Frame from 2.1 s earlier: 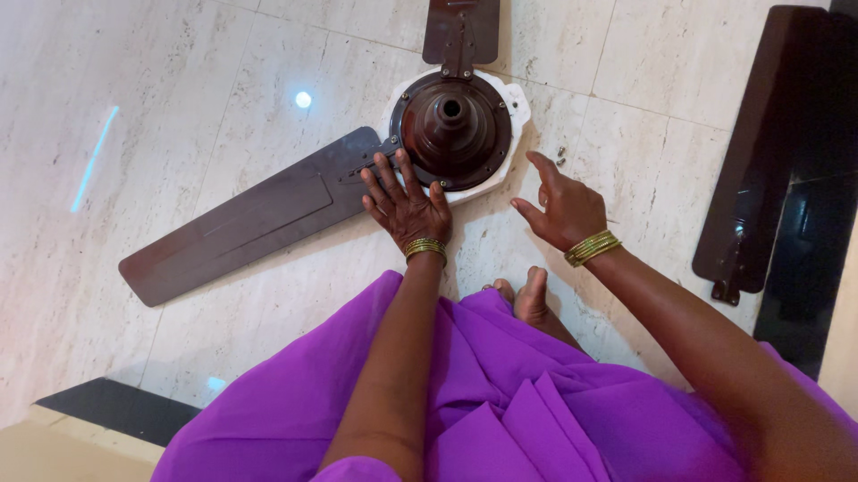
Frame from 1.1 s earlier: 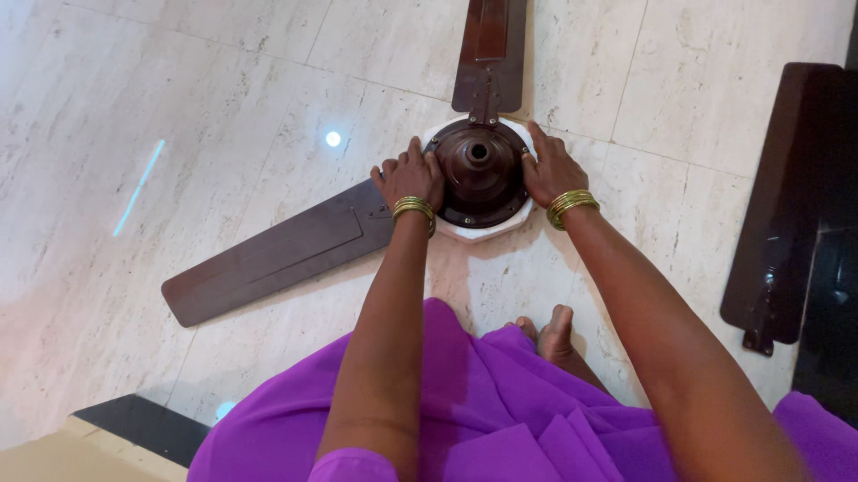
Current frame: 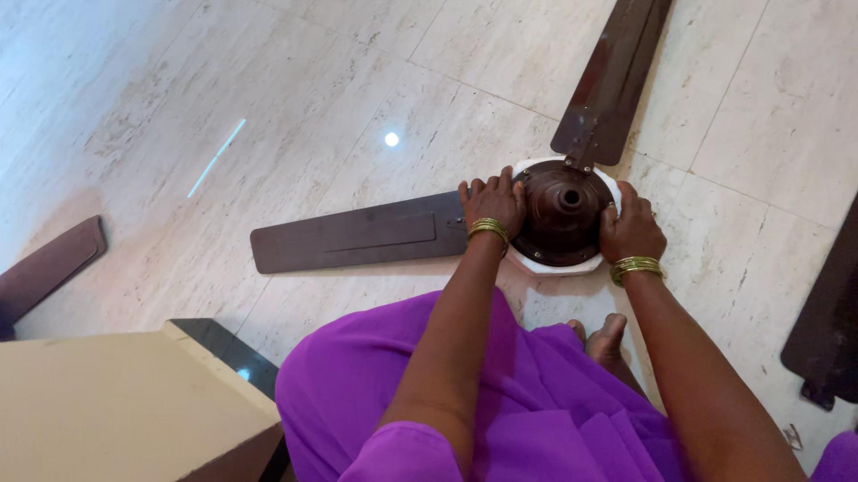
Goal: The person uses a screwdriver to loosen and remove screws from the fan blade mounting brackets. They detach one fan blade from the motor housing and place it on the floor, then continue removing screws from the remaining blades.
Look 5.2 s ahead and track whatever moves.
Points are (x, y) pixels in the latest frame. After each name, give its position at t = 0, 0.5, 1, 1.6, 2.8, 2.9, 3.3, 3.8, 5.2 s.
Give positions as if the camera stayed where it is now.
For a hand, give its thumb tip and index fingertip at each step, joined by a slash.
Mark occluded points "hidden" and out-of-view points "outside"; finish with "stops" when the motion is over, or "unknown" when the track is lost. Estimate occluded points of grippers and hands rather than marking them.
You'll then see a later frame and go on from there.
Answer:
yellow-handled screwdriver: hidden hidden hidden hidden (657, 194) (631, 195) (550, 206) (523, 217) (518, 218)
left hand: (518, 184)/(507, 168) (515, 202)/(498, 180) (512, 234)/(507, 236) (506, 246)/(471, 239) (512, 237)/(473, 228) (509, 236)/(474, 228) (492, 245)/(477, 246) stops
right hand: (610, 207)/(621, 181) (615, 213)/(625, 191) (614, 213)/(625, 191) (615, 207)/(627, 185) (646, 197)/(640, 162) (622, 202)/(614, 168) (539, 211)/(547, 187) (519, 220)/(518, 205) (513, 217)/(523, 209)

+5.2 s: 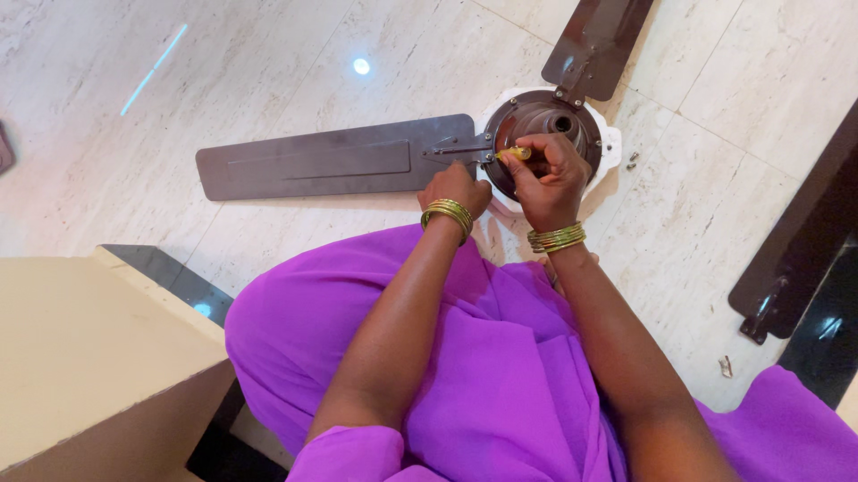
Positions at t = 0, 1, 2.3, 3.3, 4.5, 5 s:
left hand: (480, 184)/(463, 180) (439, 183)/(415, 201) stops
right hand: (507, 153)/(519, 145) (508, 142)/(522, 132) (497, 148)/(501, 122) (506, 146)/(520, 138) (502, 147)/(509, 134) (509, 144)/(519, 137)

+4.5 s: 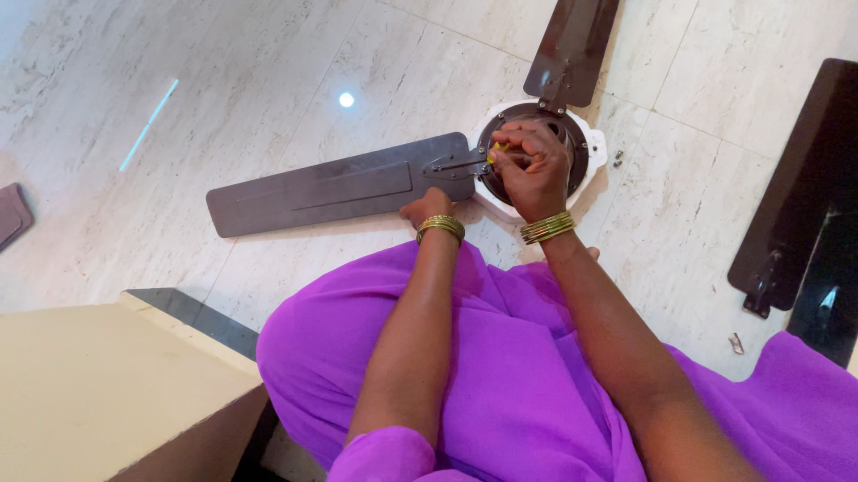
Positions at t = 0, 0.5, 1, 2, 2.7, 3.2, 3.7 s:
right hand: (494, 151)/(498, 138) (500, 147)/(509, 140) (492, 151)/(498, 139) (492, 155)/(497, 146) (496, 150)/(501, 135) (499, 154)/(506, 136) (508, 152)/(519, 137)

